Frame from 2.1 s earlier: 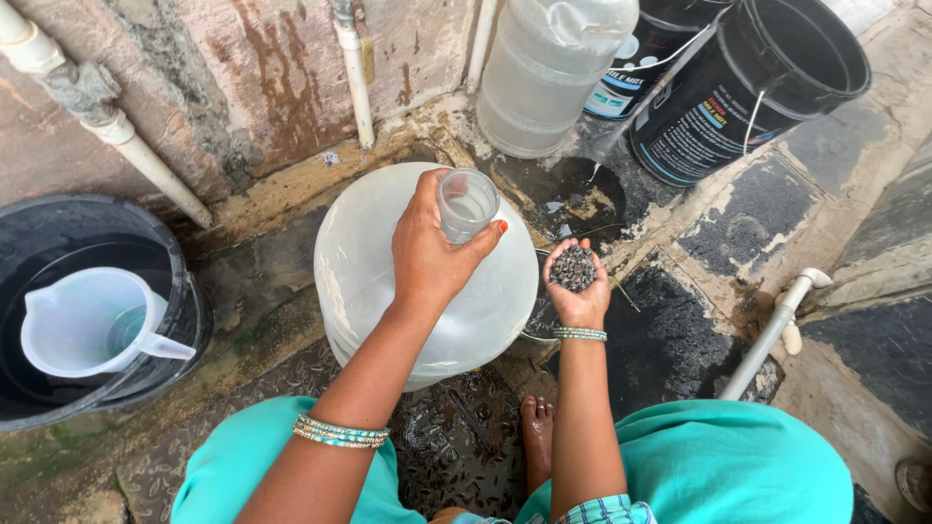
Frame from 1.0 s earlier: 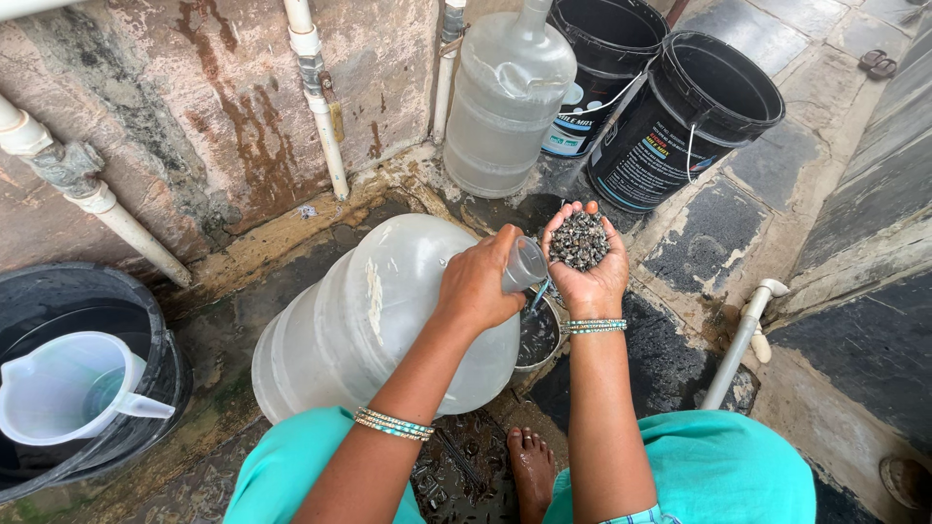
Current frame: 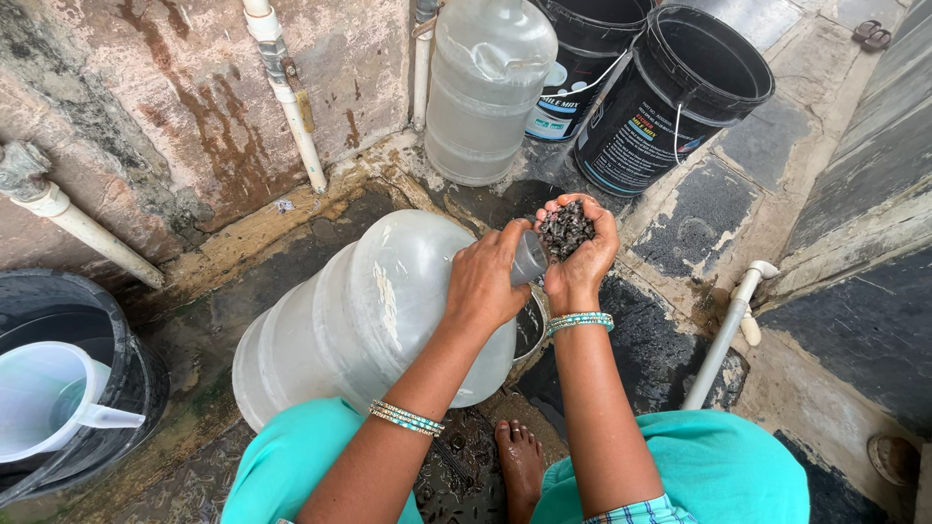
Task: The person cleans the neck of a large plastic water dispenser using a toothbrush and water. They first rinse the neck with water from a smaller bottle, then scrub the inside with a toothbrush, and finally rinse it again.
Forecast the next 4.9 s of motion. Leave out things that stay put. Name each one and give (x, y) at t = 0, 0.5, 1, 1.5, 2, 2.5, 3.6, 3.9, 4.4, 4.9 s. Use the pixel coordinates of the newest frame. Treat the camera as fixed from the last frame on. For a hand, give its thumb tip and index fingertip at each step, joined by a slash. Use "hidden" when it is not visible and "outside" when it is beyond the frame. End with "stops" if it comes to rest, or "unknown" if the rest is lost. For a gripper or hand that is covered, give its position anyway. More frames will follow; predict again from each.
large translucent plastic water jug: (382, 323) (379, 320) (377, 321) (359, 319) (300, 319) (300, 318) (326, 312) (335, 311) (348, 308) (365, 314)
handful of dark gravel: hidden hidden hidden hidden hidden hidden (518, 312) (523, 307) (524, 301) (551, 224)
left hand: (523, 287)/(523, 227) (522, 284)/(518, 223) (520, 284)/(512, 216) (484, 287)/(467, 218) (358, 294)/(331, 221) (359, 295)/(335, 223) (399, 287)/(382, 224) (411, 283)/(391, 216) (448, 271)/(421, 208) (501, 285)/(487, 228)
right hand: (592, 200)/(569, 199) (599, 185)/(566, 209) (595, 174)/(554, 201) (575, 202)/(560, 229) (467, 292)/(461, 301) (469, 337)/(474, 338) (520, 282)/(509, 280) (532, 278)/(525, 276) (537, 276)/(535, 272) (584, 190)/(566, 194)

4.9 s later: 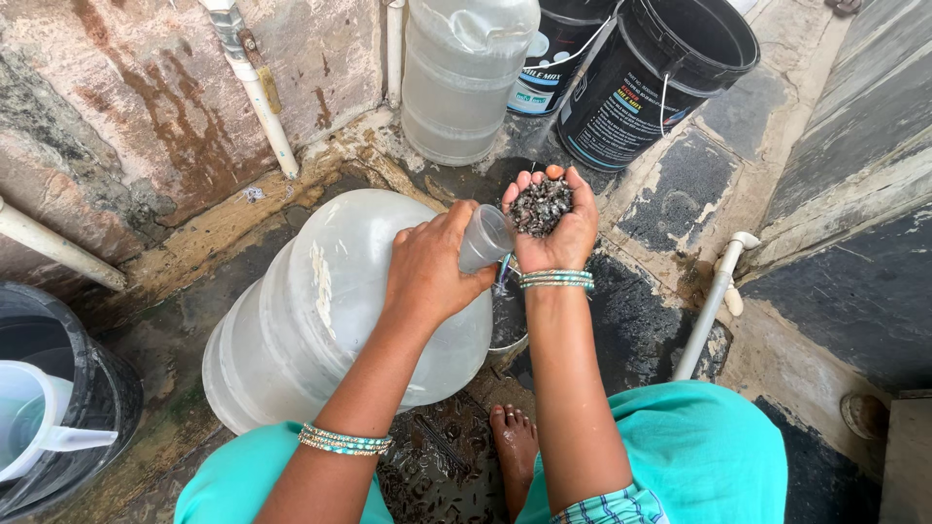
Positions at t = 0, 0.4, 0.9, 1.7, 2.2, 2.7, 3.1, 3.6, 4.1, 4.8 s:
large translucent plastic water jug: (351, 309) (356, 309) (357, 311) (359, 308) (364, 304) (359, 302) (360, 304) (356, 302) (344, 304) (328, 301)
handful of dark gravel: (540, 205) (543, 205) (541, 213) (545, 201) (542, 193) (536, 195) (524, 187) hidden hidden hidden
left hand: (492, 271)/(475, 212) (498, 275)/(482, 210) (502, 274)/(487, 215) (511, 268)/(493, 202) (511, 264)/(490, 188) (503, 259)/(482, 184) (504, 259)/(482, 180) (502, 258)/(479, 182) (476, 278)/(457, 194) (321, 228)/(284, 173)
right hand: (574, 169)/(556, 173) (601, 172)/(546, 176) (612, 166)/(536, 191) (615, 151)/(533, 163) (592, 134)/(530, 141) (590, 131)/(523, 120) (608, 147)/(500, 155) (594, 132)/(487, 142) (497, 242)/(486, 249) (482, 271)/(520, 263)

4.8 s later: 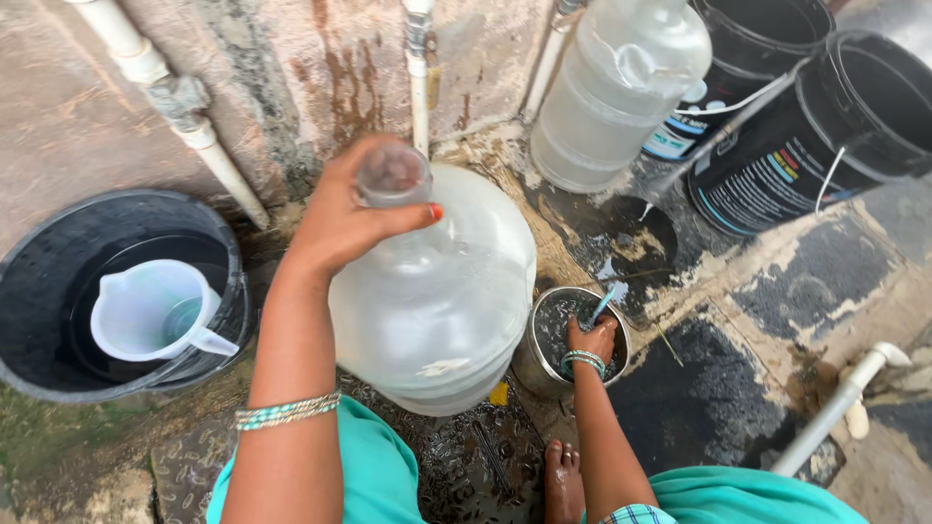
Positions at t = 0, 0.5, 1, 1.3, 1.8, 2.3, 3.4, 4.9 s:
large translucent plastic water jug: (430, 288) (470, 295) (468, 288) (463, 291) (468, 288) (454, 285) (462, 291) (470, 300)
purple and teal toothbrush: (603, 306) (605, 270) (665, 213) (655, 232) (642, 207) (644, 206) (667, 259) (459, 315)
left hand: (444, 221)/(426, 163) (486, 273)/(477, 221) (477, 288)/(446, 222) (447, 305)/(419, 241) (447, 273)/(420, 199) (496, 228)/(479, 175) (479, 275)/(500, 214) (511, 297)/(523, 230)
right hand: (567, 302)/(609, 306) (593, 254)/(605, 262) (670, 198)/(669, 189) (644, 178)/(650, 167) (633, 160)/(635, 152) (642, 161)/(653, 159) (661, 104)/(670, 88) (489, 215)/(493, 215)

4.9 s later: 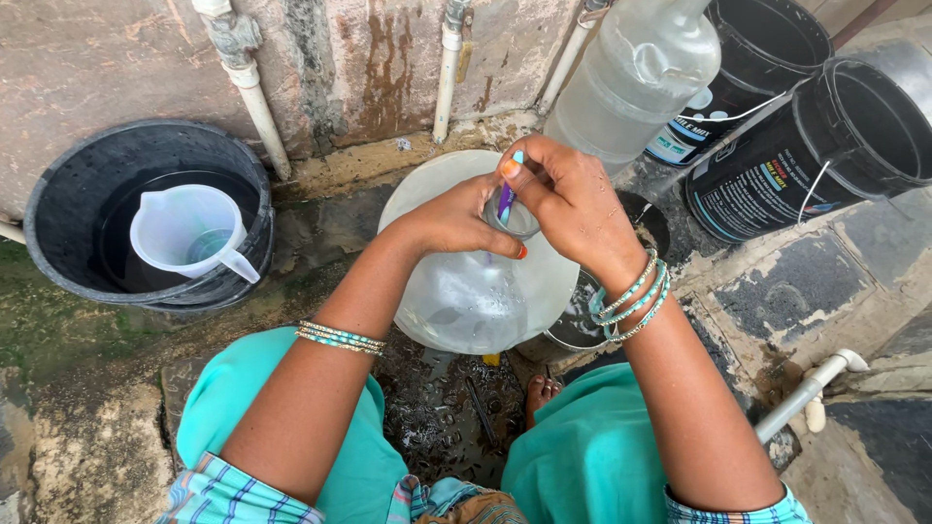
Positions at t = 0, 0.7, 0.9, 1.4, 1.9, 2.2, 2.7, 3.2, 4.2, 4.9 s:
purple and teal toothbrush: (508, 191) (568, 173) (512, 202) (520, 205) (517, 241) (519, 219) (521, 181) (509, 201) (563, 199) (501, 222)
left hand: (517, 256)/(533, 199) (521, 260)/(538, 197) (517, 262)/(535, 198) (519, 275)/(539, 220) (515, 287)/(533, 240) (517, 279)/(538, 226) (535, 238)/(518, 177) (499, 267)/(524, 198) (482, 278)/(520, 206) (487, 225)/(515, 198)
right hand: (509, 172)/(511, 175) (590, 128)/(588, 147) (515, 170)/(520, 172) (522, 162)/(528, 172) (506, 220)/(510, 216) (519, 160)/(522, 182) (553, 144)/(538, 161) (519, 164)/(513, 179) (587, 150)/(572, 181) (501, 185)/(504, 195)

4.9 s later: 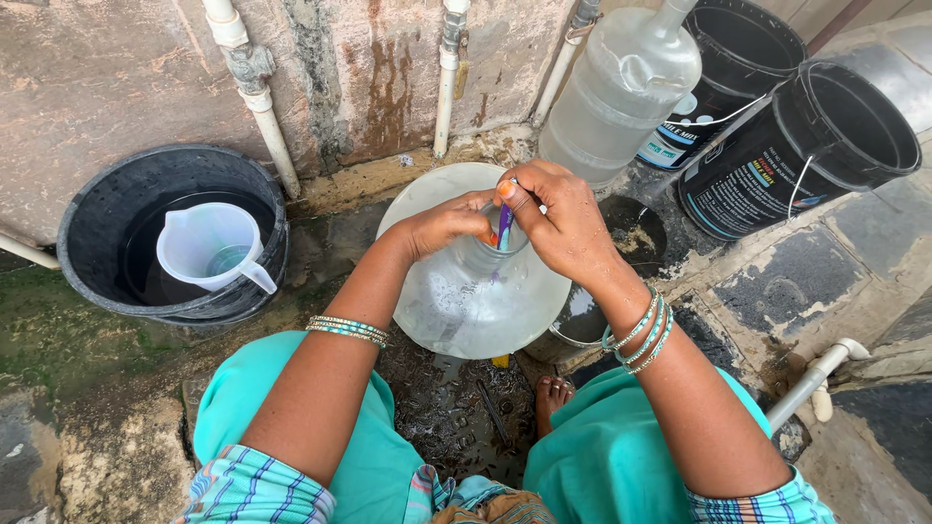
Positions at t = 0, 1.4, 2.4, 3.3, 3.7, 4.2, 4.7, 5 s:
large translucent plastic water jug: (475, 265) (464, 261) (460, 264) (459, 255) (459, 254) (464, 253) stops
purple and teal toothbrush: (505, 223) (491, 205) (486, 194) (489, 189) (480, 193) (486, 185) (495, 174) (496, 178)
left hand: (491, 230)/(515, 203) (492, 237)/(513, 216) (491, 263)/(509, 210) (505, 210)/(525, 212) (497, 213)/(521, 213) (503, 207)/(527, 206) (509, 201)/(535, 191) (508, 202)/(531, 185)
right hand: (503, 187)/(506, 197) (491, 163)/(493, 175) (485, 143)/(490, 170) (631, 232)/(631, 219) (547, 296)/(550, 272) (558, 288)/(547, 285) (610, 255)/(614, 238) (569, 200)/(563, 160)

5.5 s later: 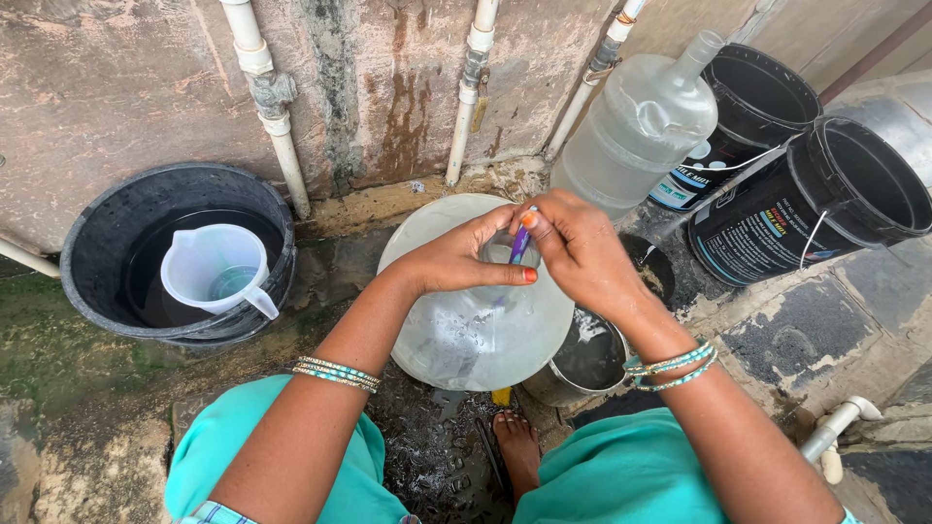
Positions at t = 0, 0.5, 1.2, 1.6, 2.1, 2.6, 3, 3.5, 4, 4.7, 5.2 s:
purple and teal toothbrush: (520, 243) (536, 241) (513, 246) (513, 237) (515, 274) (521, 259) (506, 249) (517, 249) (541, 230) (527, 230) (534, 221)
left hand: (527, 280)/(535, 215) (507, 297)/(534, 231) (518, 277)/(522, 219) (509, 289)/(512, 215) (491, 330)/(510, 268) (496, 320)/(500, 241) (451, 345)/(479, 232) (465, 351)/(487, 232) (469, 346)/(488, 228) (476, 332)/(482, 223) (488, 335)/(491, 224)
right hand: (528, 217)/(521, 222) (560, 192)/(548, 211) (516, 214)/(513, 232) (521, 211)/(511, 217) (509, 253)/(508, 258) (520, 205)/(523, 234) (524, 200)/(512, 224) (523, 207)/(517, 227) (573, 194)/(562, 206) (538, 181)/(543, 196) (544, 164)/(559, 196)

